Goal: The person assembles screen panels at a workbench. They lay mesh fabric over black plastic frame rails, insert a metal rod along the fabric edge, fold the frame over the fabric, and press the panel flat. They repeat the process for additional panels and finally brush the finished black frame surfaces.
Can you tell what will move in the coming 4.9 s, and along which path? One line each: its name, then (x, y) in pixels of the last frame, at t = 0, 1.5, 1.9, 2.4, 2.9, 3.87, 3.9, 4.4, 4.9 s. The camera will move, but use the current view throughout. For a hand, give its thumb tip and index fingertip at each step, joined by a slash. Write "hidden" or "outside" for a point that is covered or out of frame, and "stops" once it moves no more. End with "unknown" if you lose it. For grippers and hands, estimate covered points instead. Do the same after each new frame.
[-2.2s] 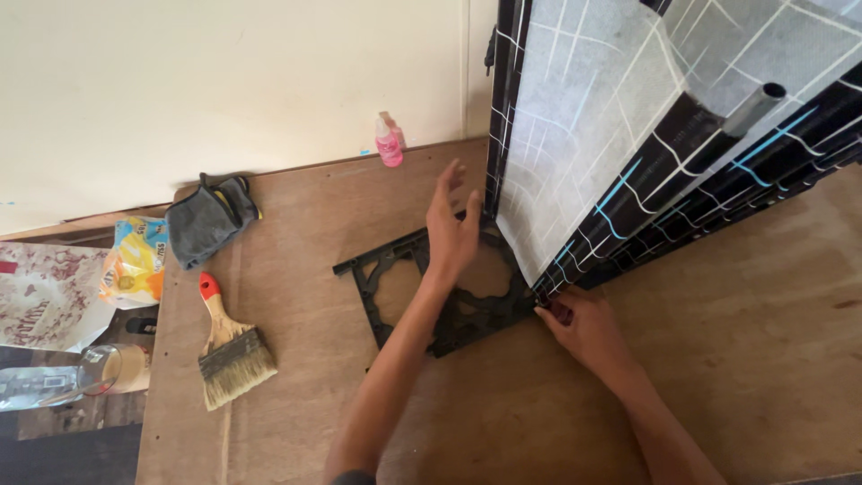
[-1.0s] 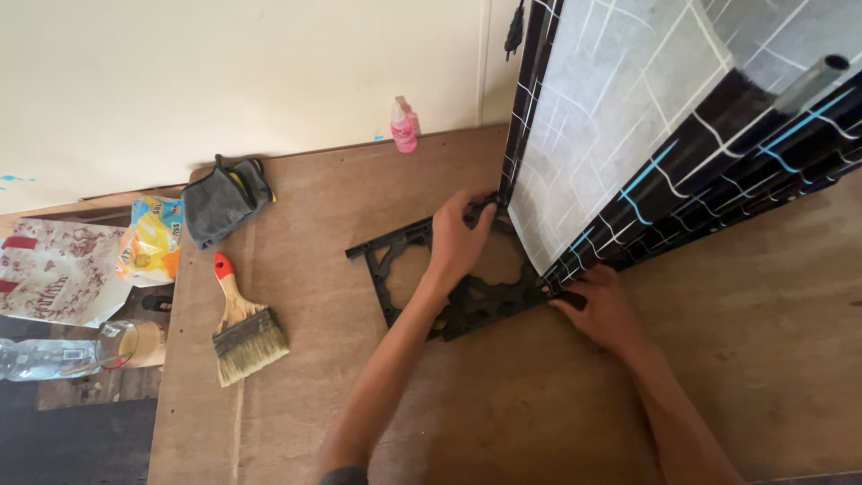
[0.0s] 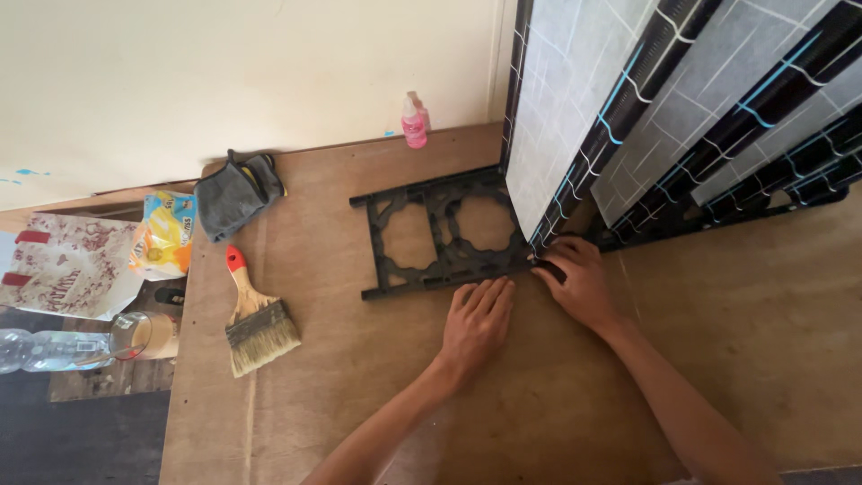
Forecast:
black rack with gray fabric shelves: (653, 128) (669, 130) (666, 121) (659, 121) (650, 118) (672, 117) stops
black plastic frame panel with ring pattern: (428, 249) (465, 253) (497, 266) (519, 275) (510, 286) (515, 306) (515, 306) (516, 305) (528, 332)
left hand: (506, 305)/(509, 282) (492, 296)/(498, 270) (484, 308)/(497, 279) (468, 348)/(480, 321) (435, 381)/(450, 359) (530, 372)/(554, 350) (529, 373)/(553, 350) (533, 371)/(556, 353) (527, 403)/(550, 387)
right hand: (536, 270)/(541, 256) (541, 258)/(548, 229) (541, 257)/(554, 228) (536, 252)/(541, 214) (527, 241)/(531, 203) (516, 238)/(521, 204) (517, 239)/(521, 205) (522, 232)/(522, 205) (525, 231)/(525, 203)

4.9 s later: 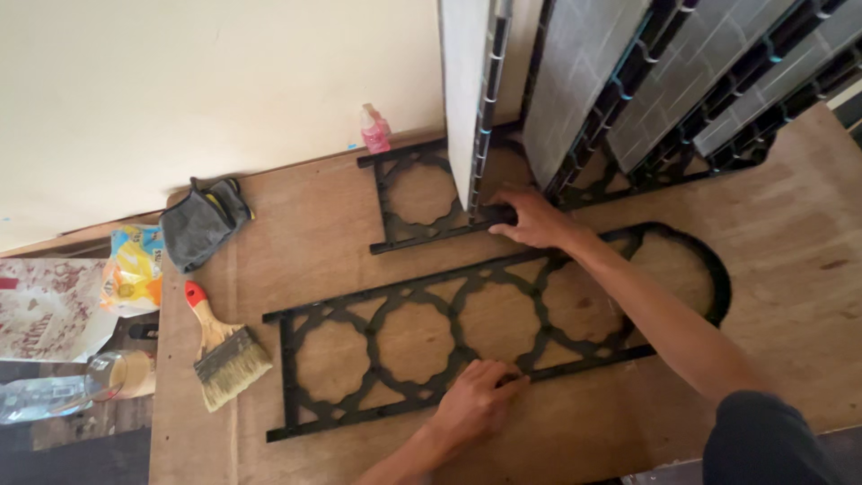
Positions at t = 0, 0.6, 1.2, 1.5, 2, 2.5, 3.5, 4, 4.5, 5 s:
black rack with gray fabric shelves: (599, 108) (554, 118) stops
black plastic frame panel with ring pattern: (498, 327) (552, 294) (564, 294) (537, 303) (537, 302) (571, 301) (594, 296) stops
wooden paintbrush with red tip: (224, 348) (224, 348) (224, 348) (224, 348) (234, 338) (374, 297) (383, 273) (355, 279) (346, 281) (345, 284)
left hand: (505, 398)/(525, 379) (570, 360)/(579, 340) (323, 294)/(290, 278) (248, 327)/(211, 344) (247, 320)/(207, 330) (375, 277)/(366, 269) (409, 272)/(386, 260) (374, 277)/(349, 270) (368, 278)/(345, 267) (366, 289)/(347, 274)
right hand: (492, 230)/(489, 202) (518, 248)/(516, 225) (512, 270)/(507, 247) (448, 296)/(439, 277) (438, 302)/(426, 274) (473, 279)/(468, 251) (486, 270)/(469, 247) (472, 281)/(469, 253) stops

